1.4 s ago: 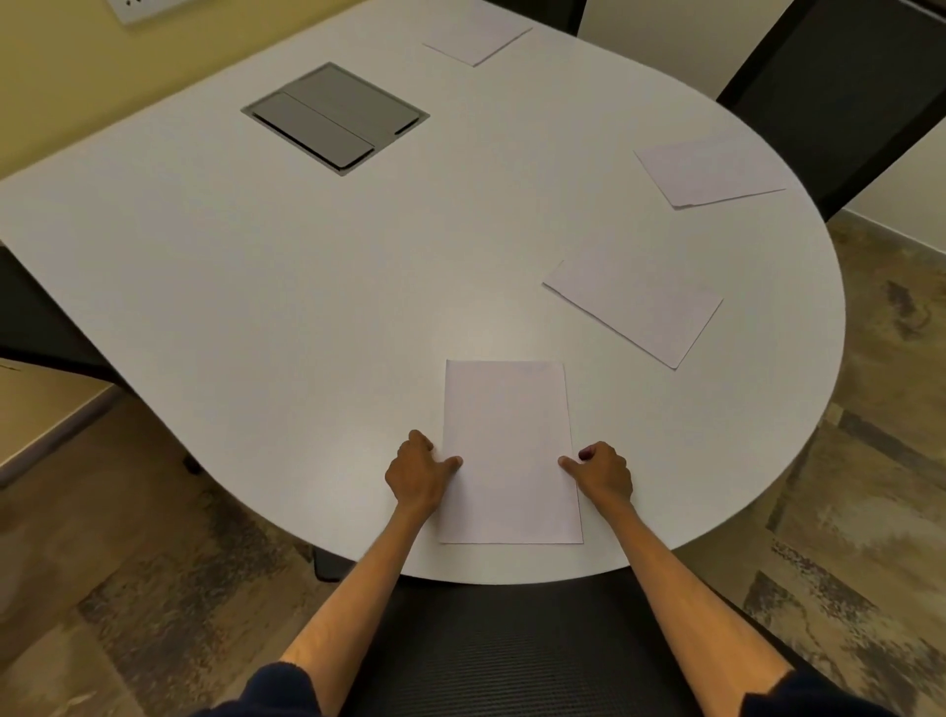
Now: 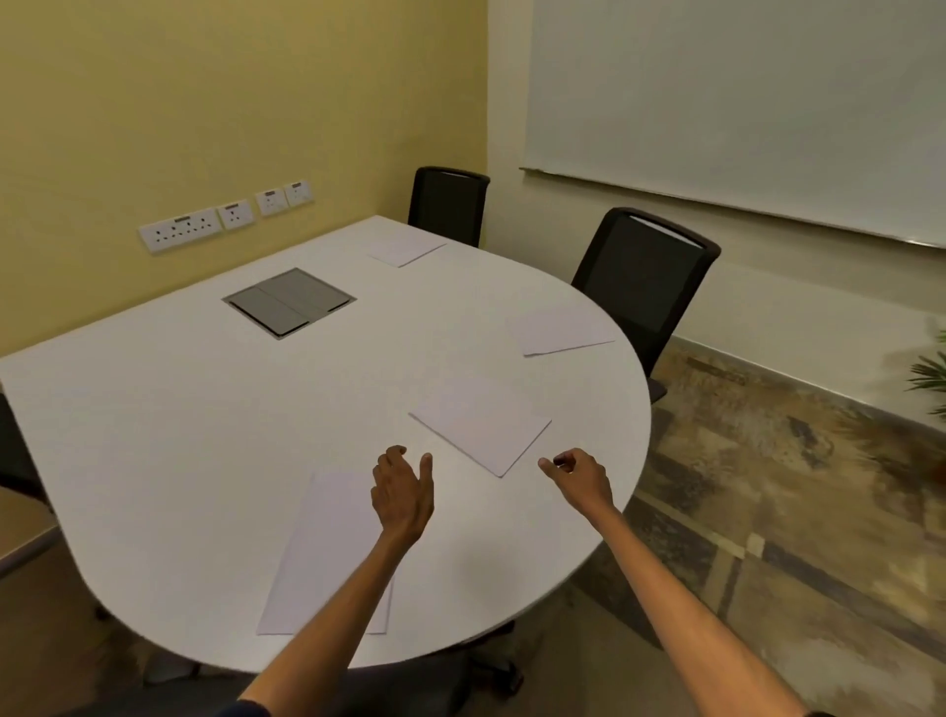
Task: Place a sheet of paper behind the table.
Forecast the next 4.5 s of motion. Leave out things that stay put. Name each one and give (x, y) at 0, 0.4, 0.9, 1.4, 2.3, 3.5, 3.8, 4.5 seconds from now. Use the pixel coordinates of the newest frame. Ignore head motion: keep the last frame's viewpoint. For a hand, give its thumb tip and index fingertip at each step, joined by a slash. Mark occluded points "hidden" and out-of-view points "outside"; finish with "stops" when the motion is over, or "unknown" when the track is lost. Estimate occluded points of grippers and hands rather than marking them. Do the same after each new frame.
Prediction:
white sheet of paper: (480, 421) (480, 421) (480, 421) (480, 421) (477, 412) outside outside hidden
left hand: (425, 456)/(403, 455) (458, 422)/(443, 428) (451, 389)/(440, 400) (450, 412)/(430, 431) (460, 422)/(468, 425) outside unknown
right hand: (542, 462)/(557, 464) (579, 425)/(589, 426) (547, 379)/(552, 380) (515, 385)/(518, 383) (503, 389)/(504, 395) outside outside outside

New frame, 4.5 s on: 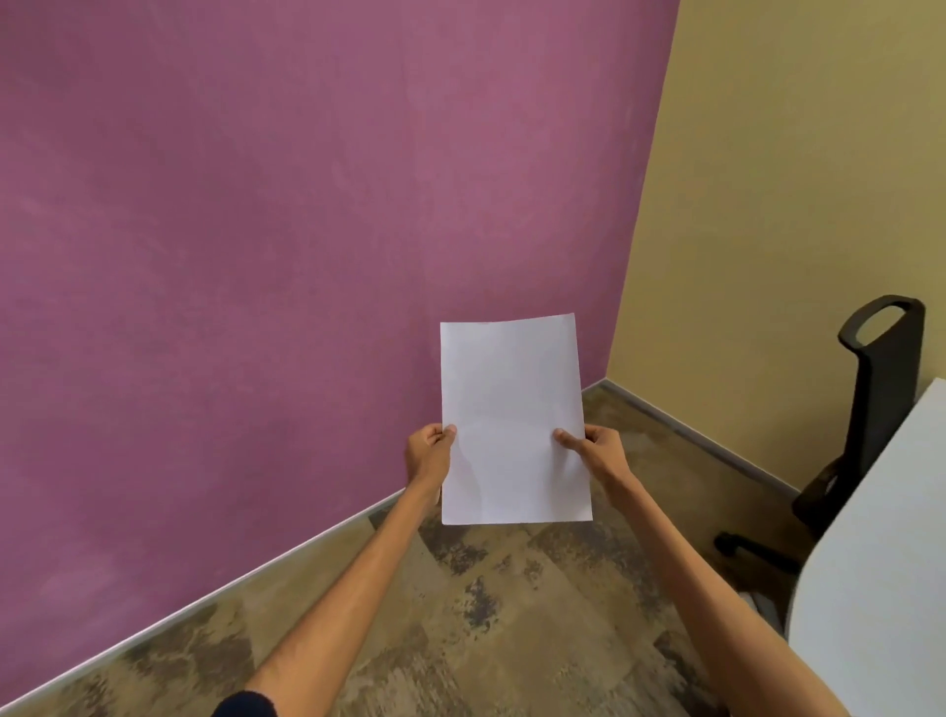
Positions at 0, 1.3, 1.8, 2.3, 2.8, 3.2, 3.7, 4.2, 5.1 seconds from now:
white sheet of paper: (513, 420) (720, 274) (824, 266) (929, 267) outside outside outside outside outside
left hand: (452, 430)/(446, 445) (681, 268)/(677, 270) (784, 259)/(775, 261) (893, 252)/(885, 255) outside outside outside outside outside
right hand: (555, 436)/(556, 445) (747, 281)/(743, 288) (852, 272)/(847, 277) (945, 278)/(939, 281) outside outside outside outside outside

